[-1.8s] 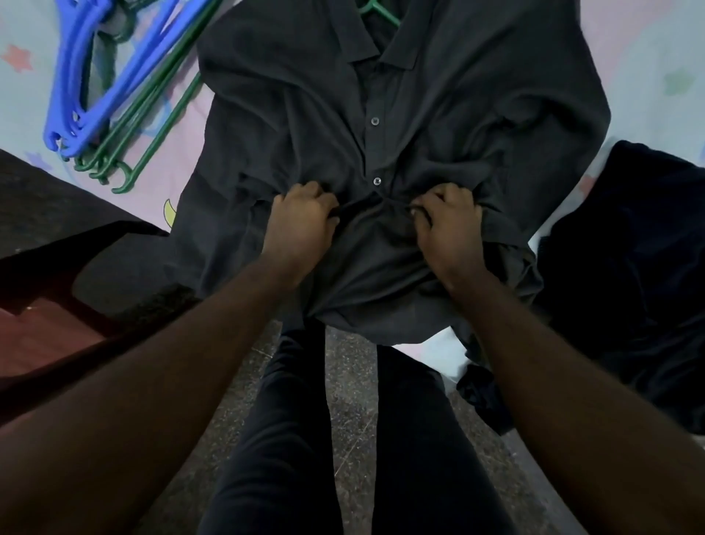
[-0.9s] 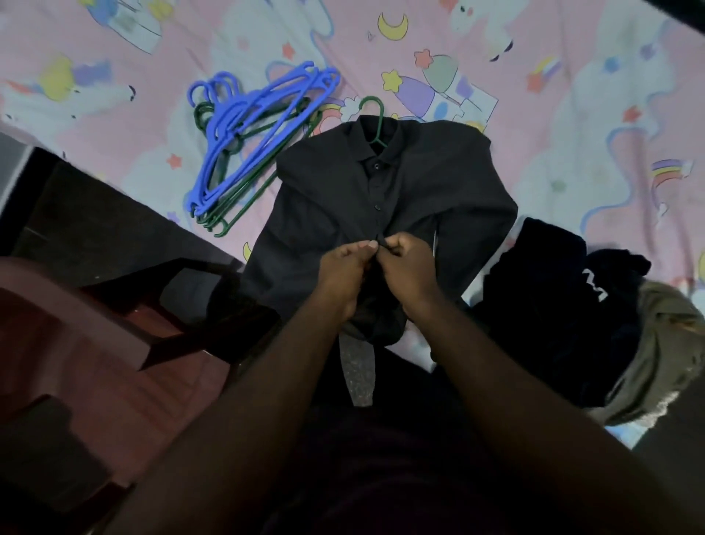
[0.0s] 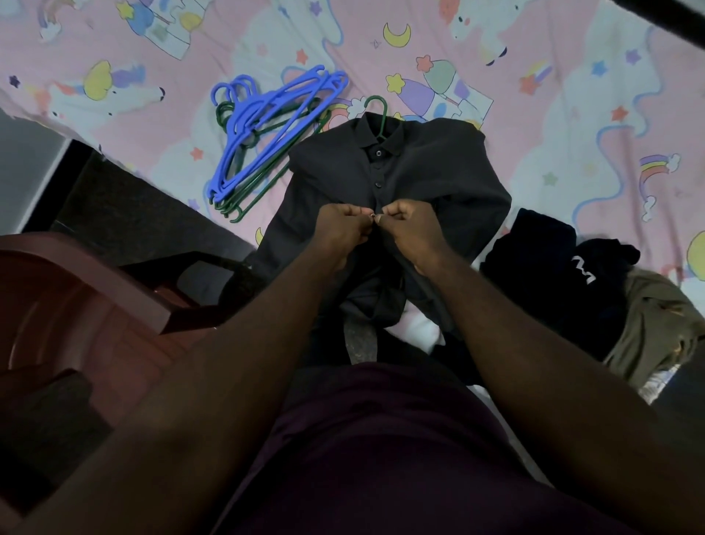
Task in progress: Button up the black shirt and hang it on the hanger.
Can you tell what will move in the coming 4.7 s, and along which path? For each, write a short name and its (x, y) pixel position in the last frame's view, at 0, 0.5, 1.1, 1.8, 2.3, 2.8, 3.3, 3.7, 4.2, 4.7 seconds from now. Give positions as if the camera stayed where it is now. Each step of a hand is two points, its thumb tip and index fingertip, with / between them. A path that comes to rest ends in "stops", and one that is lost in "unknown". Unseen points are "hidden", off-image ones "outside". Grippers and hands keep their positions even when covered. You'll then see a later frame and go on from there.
black button-up shirt: (378, 210) (380, 209) (373, 211) (380, 211) (388, 224) (394, 238) (390, 237) (386, 238) (387, 239) (387, 232)
left hand: (369, 220)/(372, 217) (378, 216)/(380, 220) (373, 207)/(364, 217) (382, 249)/(371, 237) (328, 204)/(330, 200) (390, 257)/(397, 262) (385, 254)/(391, 256) (379, 253)/(379, 259) (380, 248)/(385, 256) (385, 243)/(390, 252)
right hand: (375, 218)/(379, 219) (386, 218)/(387, 229) (377, 221)/(379, 213) (414, 224)/(416, 222) (435, 207)/(442, 217) (392, 255)/(390, 257) (390, 249)/(388, 254) (393, 243)/(397, 251) (392, 254)/(394, 258) (392, 253)/(394, 269)

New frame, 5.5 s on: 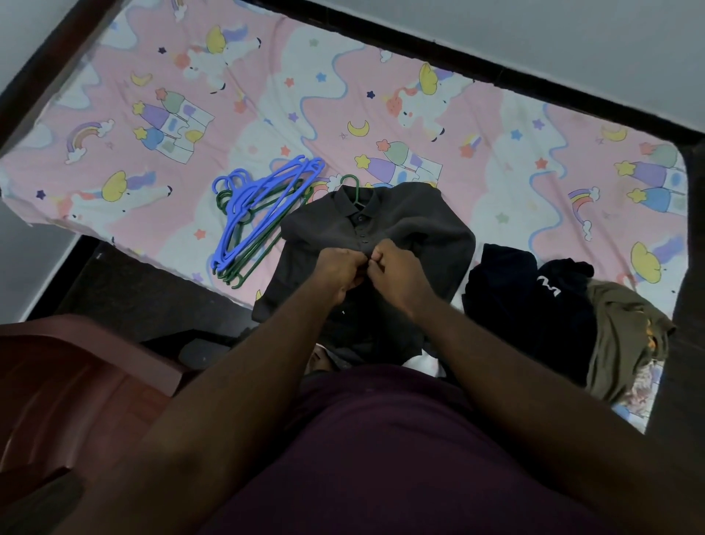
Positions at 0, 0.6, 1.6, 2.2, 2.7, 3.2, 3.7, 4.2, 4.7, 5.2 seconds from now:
black button-up shirt: (365, 252) (361, 251) (372, 265) (381, 285) (375, 291) (369, 290) (372, 291) (376, 285) (373, 276) (370, 274)
left hand: (364, 266)/(367, 263) (351, 241)/(356, 242) (374, 275)/(375, 274) (345, 300)/(347, 295) (356, 313)/(360, 307) (360, 303)/(360, 297) (371, 305)/(373, 302) (380, 309)/(371, 294) (353, 283)/(354, 279) (356, 279)/(345, 282)
right hand: (373, 264)/(378, 264) (358, 268)/(361, 264) (384, 255)/(378, 260) (403, 290)/(426, 297) (375, 305)/(387, 321) (369, 309)/(370, 314) (381, 314)/(383, 320) (380, 299)/(379, 304) (392, 282)/(393, 284) (383, 284)/(381, 288)

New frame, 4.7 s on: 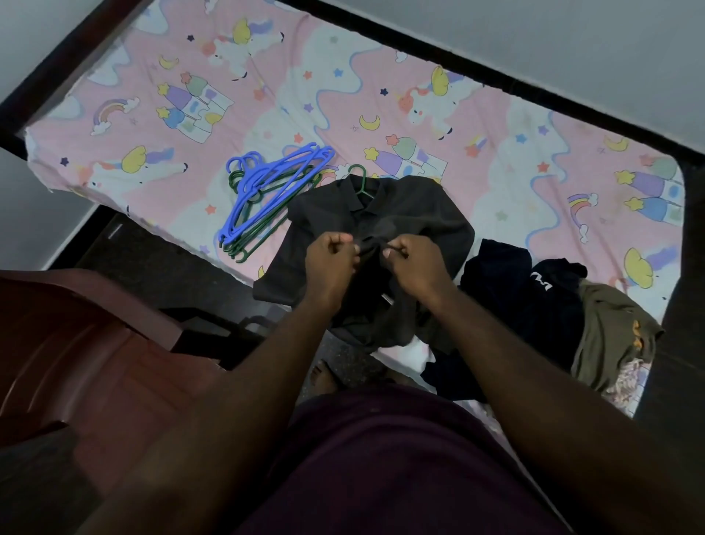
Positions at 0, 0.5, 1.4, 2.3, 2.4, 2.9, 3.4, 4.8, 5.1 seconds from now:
black button-up shirt: (370, 243) (367, 242) (384, 244) (358, 268) (357, 273) (351, 286) (348, 295) (338, 297) (339, 294)
left hand: (350, 247)/(352, 243) (354, 248)/(344, 251) (357, 253)/(356, 256) (329, 280)/(332, 279) (322, 288)/(315, 281) (361, 314)/(363, 320) (341, 344)/(340, 349) (333, 340)/(329, 354) (341, 329)/(340, 346)
right hand: (388, 250)/(388, 253) (378, 249)/(376, 252) (404, 222)/(401, 229) (354, 287)/(364, 312) (354, 289)/(367, 312) (364, 307)/(366, 321) (362, 350)/(361, 343) (342, 343)/(340, 349) (345, 338)/(347, 347)

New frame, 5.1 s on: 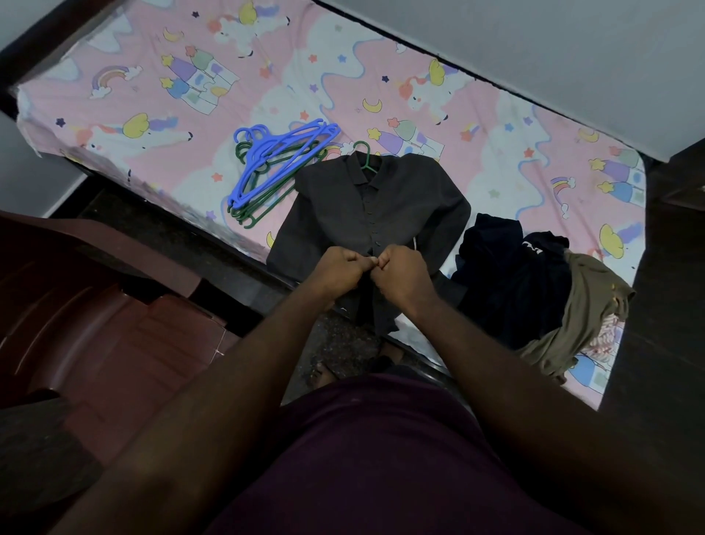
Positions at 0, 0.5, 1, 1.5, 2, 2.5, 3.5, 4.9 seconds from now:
black button-up shirt: (371, 226) (372, 221) (374, 220) (376, 219) (377, 219) (374, 217) (379, 192) (383, 182)
green plastic hanger: (367, 163) (367, 163) (367, 163) (367, 163) (367, 163) (367, 163) (367, 163) (381, 102)
left hand: (372, 261)/(370, 277) (369, 251)/(377, 261) (374, 258)/(375, 252) (374, 253)/(376, 248) (371, 251)/(376, 248) (370, 252)/(367, 239) (340, 205)/(348, 205) (330, 170)/(318, 179)
right hand: (375, 269)/(378, 275) (380, 256)/(376, 259) (384, 255)/(380, 258) (387, 251)/(383, 256) (379, 246)/(379, 255) (376, 243)/(374, 251) (382, 196)/(380, 195) (390, 112)/(391, 108)

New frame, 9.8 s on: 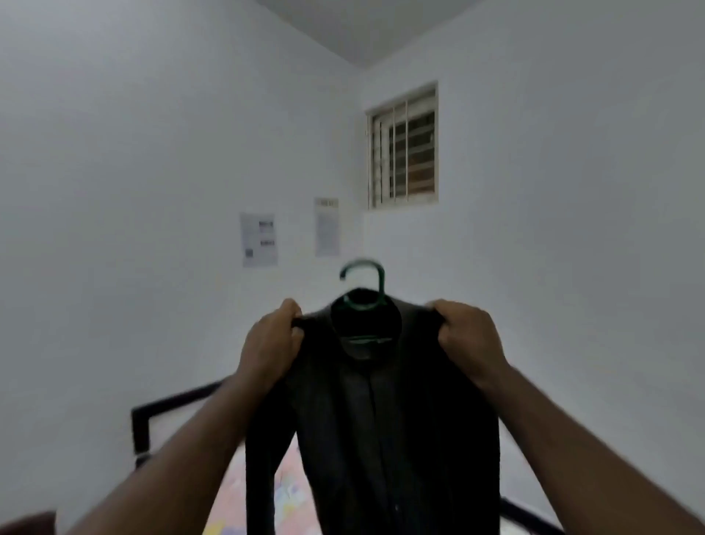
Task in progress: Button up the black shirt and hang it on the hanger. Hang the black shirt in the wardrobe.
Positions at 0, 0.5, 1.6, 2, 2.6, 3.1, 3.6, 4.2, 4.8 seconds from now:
black button-up shirt: (380, 419) outside outside outside outside hidden hidden hidden hidden
green plastic hanger: (366, 299) outside outside outside outside hidden hidden hidden hidden
left hand: (293, 328)/(294, 323) outside outside outside unknown
right hand: (446, 326)/(428, 313) outside outside outside outside unknown

